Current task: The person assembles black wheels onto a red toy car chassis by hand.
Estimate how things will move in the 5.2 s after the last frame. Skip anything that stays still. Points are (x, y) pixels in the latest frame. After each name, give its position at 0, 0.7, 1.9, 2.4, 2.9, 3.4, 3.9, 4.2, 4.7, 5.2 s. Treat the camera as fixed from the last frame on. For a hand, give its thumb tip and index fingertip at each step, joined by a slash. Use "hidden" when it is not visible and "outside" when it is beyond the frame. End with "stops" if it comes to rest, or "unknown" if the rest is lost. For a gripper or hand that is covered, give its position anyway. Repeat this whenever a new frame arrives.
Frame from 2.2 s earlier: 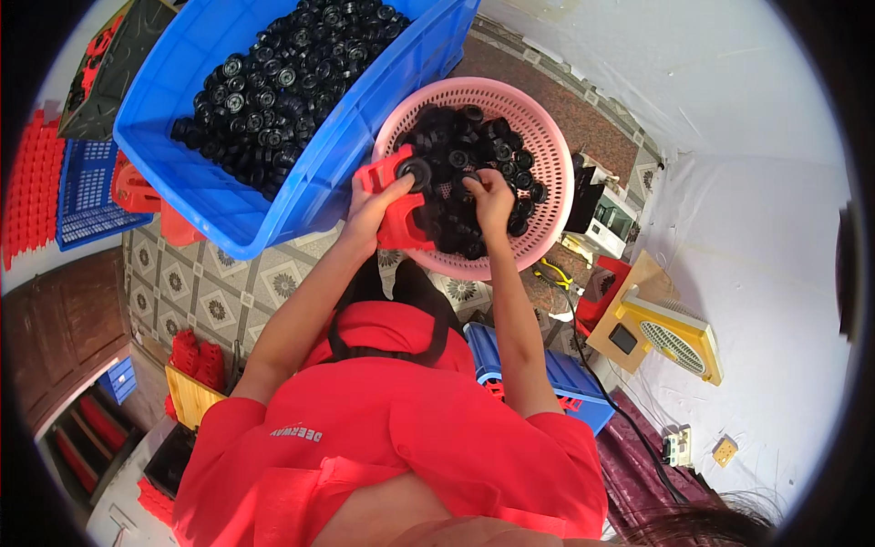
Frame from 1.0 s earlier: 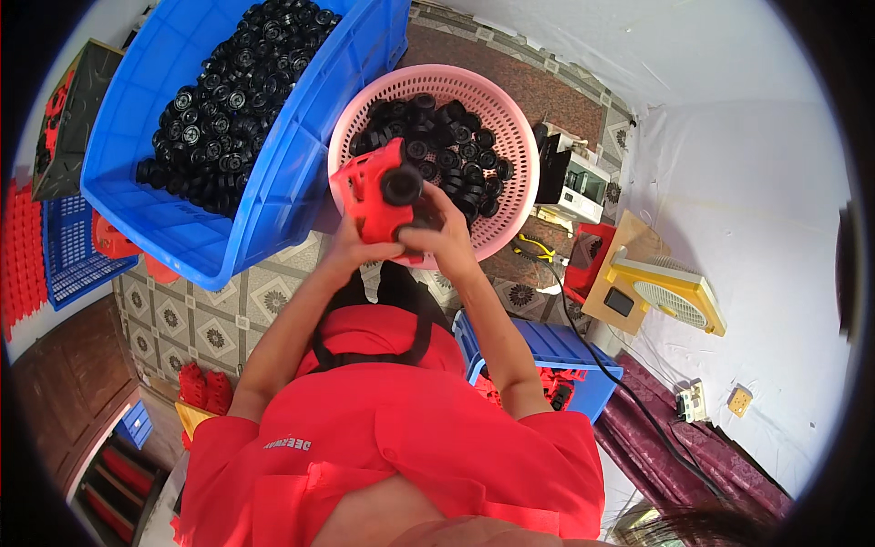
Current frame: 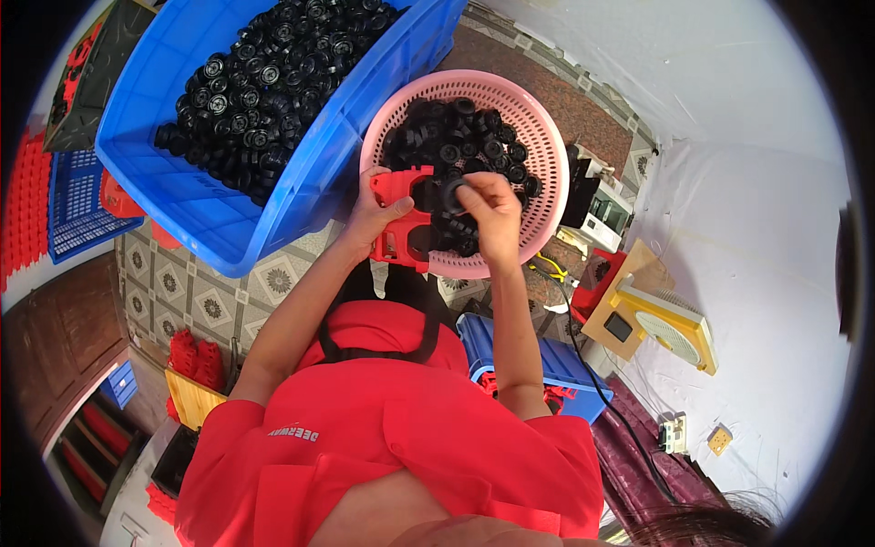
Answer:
red toy car chassis: (403, 219) (406, 228) (402, 195) (441, 193) (183, 155) hidden hidden hidden hidden hidden
red toy car chassis: hidden hidden hidden hidden hidden hidden hidden (444, 394) (492, 420) (375, 326)
black toy wheel: (455, 194) (434, 210) (422, 168) (471, 169) (185, 103) hidden hidden hidden hidden hidden
black toy wheel: hidden hidden (459, 190) (464, 226) (231, 173) hidden hidden hidden hidden hidden
left hand: (413, 200)/(388, 171) (426, 225)/(397, 177) (419, 177)/(385, 152) (448, 200)/(388, 131) (205, 188)/(164, 112) (109, 95)/(106, 70) (390, 387)/(406, 379) (404, 394)/(416, 384) (480, 437)/(513, 406) (386, 329)/(398, 293)
right hand: (460, 189)/(465, 180) (436, 209)/(448, 193) (463, 189)/(470, 181) (468, 229)/(479, 178) (364, 263)/(380, 164) (376, 275)/(388, 253) (486, 380)/(496, 386) (460, 385)/(473, 396) (490, 433)/(510, 430) (483, 272)/(488, 264)

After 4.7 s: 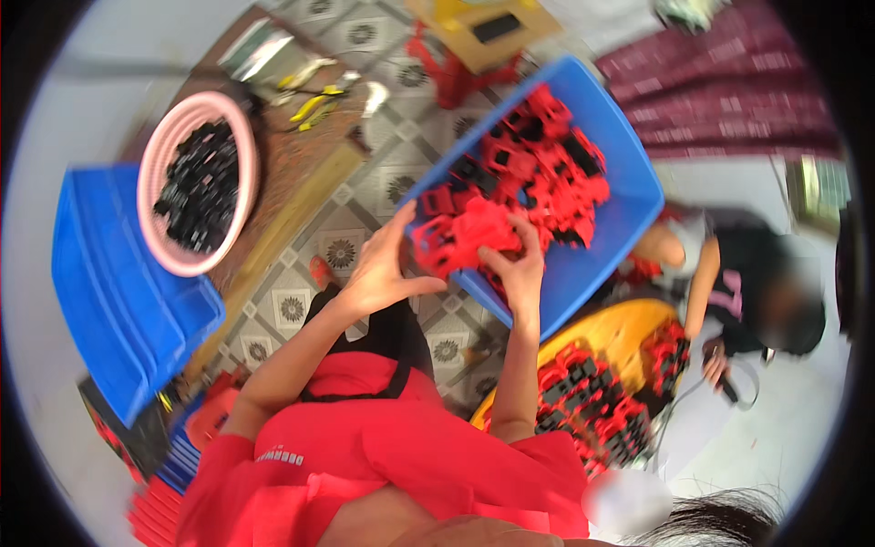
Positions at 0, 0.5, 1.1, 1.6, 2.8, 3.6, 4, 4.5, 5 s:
red toy car chassis: (466, 238) (228, 313) (192, 277) (202, 277) (173, 243) (178, 241) (170, 250) (157, 248) (178, 268)
black toy wheel: hidden hidden (185, 242) (190, 252) (161, 221) (169, 215) (157, 235) (152, 233) hidden
black toy wheel: hidden hidden hidden hidden (198, 187) (189, 232) (182, 236) (173, 237) hidden
left hand: (436, 272)/(411, 205) (222, 307)/(219, 280) (179, 264)/(185, 250) (185, 270)/(189, 248) (156, 230)/(159, 237) (161, 227)/(165, 237) (172, 241)/(168, 244) (157, 254)/(149, 247) (156, 283)/(173, 237)
right hand: (483, 250)/(507, 220) (226, 198)/(229, 189) (186, 238)/(179, 224) (187, 250)/(185, 223) (200, 184)/(192, 172) (188, 229)/(179, 213) (178, 242)/(174, 201) (171, 242)/(166, 211) (217, 128)/(214, 122)

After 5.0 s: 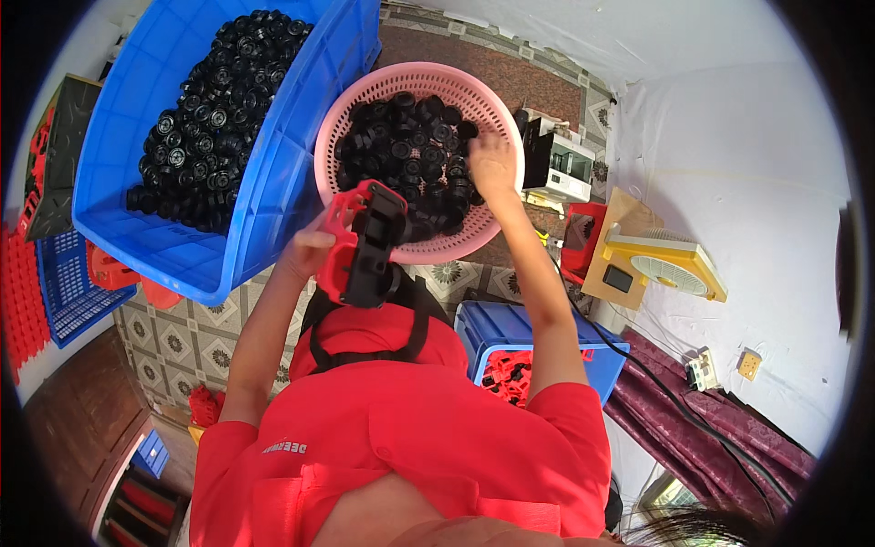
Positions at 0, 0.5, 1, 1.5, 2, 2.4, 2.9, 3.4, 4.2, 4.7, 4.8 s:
red toy car chassis: (361, 246) (373, 219) (377, 240) (371, 209) (379, 195) (346, 178) hidden hidden hidden hidden hidden
red toy car chassis: hidden hidden hidden hidden hidden hidden hidden hidden (458, 398) (489, 403) (488, 394)
black toy wheel: hidden (414, 188) (398, 221) (379, 176) (392, 165) (369, 140) hidden hidden hidden hidden hidden
black toy wheel: hidden hidden hidden hidden (411, 213) (391, 214) hidden hidden hidden hidden hidden
left hand: (329, 235)/(370, 197) (370, 192)/(348, 177) (388, 230)/(360, 199) (373, 179)/(374, 164) (383, 171)/(350, 157) (377, 232)/(288, 146) unknown
right hand: (475, 153)/(477, 141) (419, 188)/(425, 175) (397, 221)/(396, 174) (471, 156)/(471, 149) (419, 221)/(410, 191) (404, 220)/(406, 135) (255, 218)/(266, 169) (397, 296)/(405, 282) (473, 382)/(486, 400) (468, 418)/(504, 393) (469, 408)/(507, 382)

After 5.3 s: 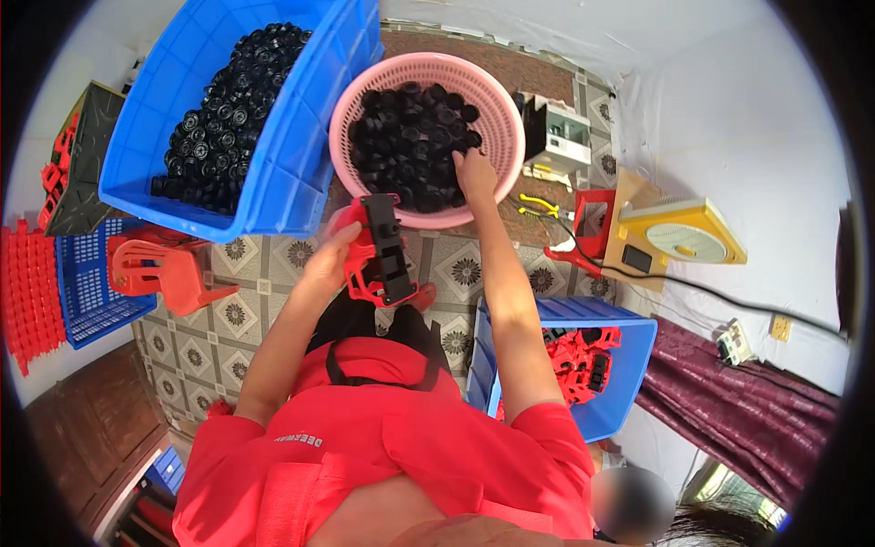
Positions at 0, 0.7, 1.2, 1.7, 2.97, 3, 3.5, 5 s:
red toy car chassis: (376, 250) (369, 208) (368, 213) (376, 218) (372, 154) (376, 152) (379, 159) (374, 169)
black toy wheel: hidden (390, 179) (394, 189) (390, 197) (384, 124) (388, 123) (393, 137) hidden
black toy wheel: hidden hidden hidden hidden (400, 166) (404, 163) (412, 182) hidden
left hand: (363, 226)/(371, 205) (376, 183)/(364, 165) (380, 193)/(363, 165) (384, 194)/(363, 180) (376, 126)/(351, 124) (377, 125)/(351, 124) (404, 174)/(361, 138) (371, 146)/(353, 140)
right hand: (455, 153)/(469, 160) (399, 189)/(401, 165) (400, 192)/(408, 158) (402, 182)/(390, 167) (410, 156)/(404, 139) (411, 152)/(405, 134) (411, 173)/(409, 137) (397, 138)/(397, 127)

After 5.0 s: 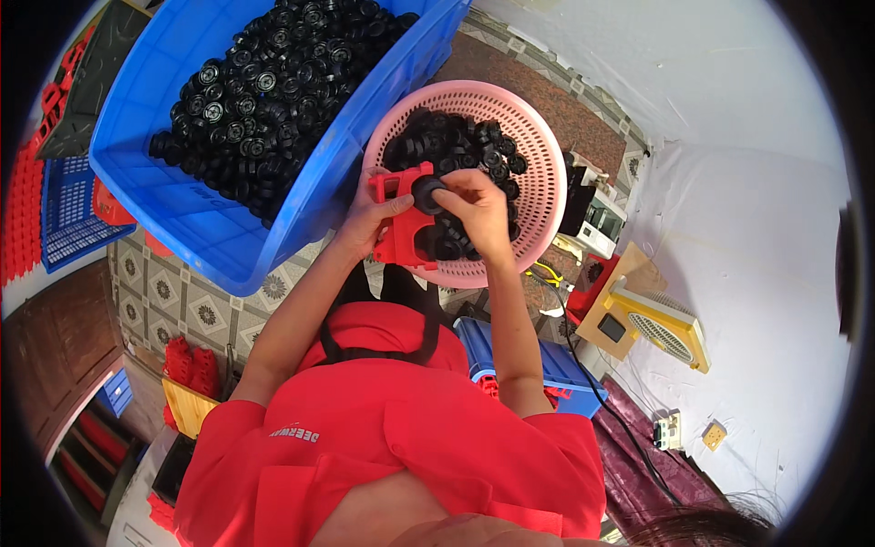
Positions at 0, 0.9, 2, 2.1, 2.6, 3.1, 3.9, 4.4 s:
red toy car chassis: (405, 219) (391, 232) (429, 196) (384, 200) hidden hidden hidden hidden
red toy car chassis: hidden hidden hidden hidden hidden hidden (521, 416) (397, 335)
black toy wheel: (429, 194) (411, 209) (470, 185) (429, 184) hidden hidden hidden hidden
black toy wheel: hidden hidden (461, 262) (424, 272) hidden hidden hidden hidden
left hand: (410, 197)/(390, 173) (399, 210)/(381, 185) (453, 274)/(380, 146) (409, 279)/(342, 150) unknown
right hand: (439, 195)/(444, 183) (458, 137)/(468, 129) (462, 269)/(490, 187) (439, 305)/(481, 155) (412, 249)/(415, 224) (483, 358)/(488, 357) (511, 415)/(526, 427) (473, 303)/(470, 294)

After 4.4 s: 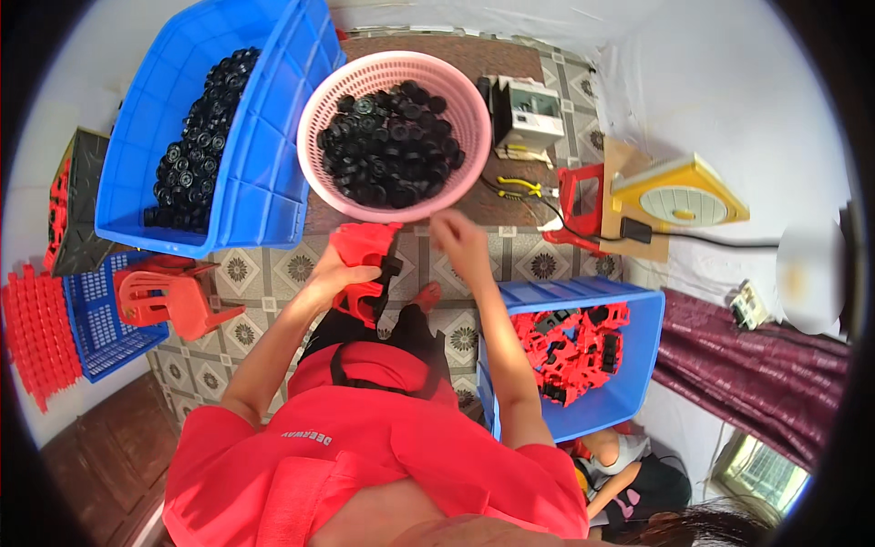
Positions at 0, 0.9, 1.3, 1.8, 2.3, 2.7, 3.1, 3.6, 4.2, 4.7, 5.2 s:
red toy car chassis: (364, 271) (351, 194) (355, 186) (365, 185) (364, 187) (352, 171) (338, 150) (346, 157) (367, 146) (365, 153) (348, 185)
black toy wheel: hidden (365, 168) (380, 157) (382, 155) (382, 168) (360, 143) (342, 123) (355, 127) (379, 114) (380, 137) hidden
black toy wheel: hidden hidden hidden hidden hidden hidden (419, 140) (376, 164) (398, 156) (389, 175) hidden
left hand: (378, 272)/(380, 231) (346, 161)/(332, 161) (355, 154)/(333, 151) (359, 152)/(340, 152) (377, 172)/(348, 152) (357, 149)/(349, 144) (341, 127)/(328, 121) (347, 131)/(318, 128) (363, 129)/(324, 135) (375, 175)/(327, 128) (325, 167)/(341, 150)
right hand: (437, 224)/(432, 219) (365, 164)/(367, 154) (378, 152)/(381, 142) (382, 152)/(388, 141) (380, 161)/(382, 142) (430, 145)/(439, 135) (418, 136)/(421, 132) (379, 161)/(384, 150) (392, 141)/(389, 133) (386, 171)/(383, 138) (412, 105)/(421, 83)

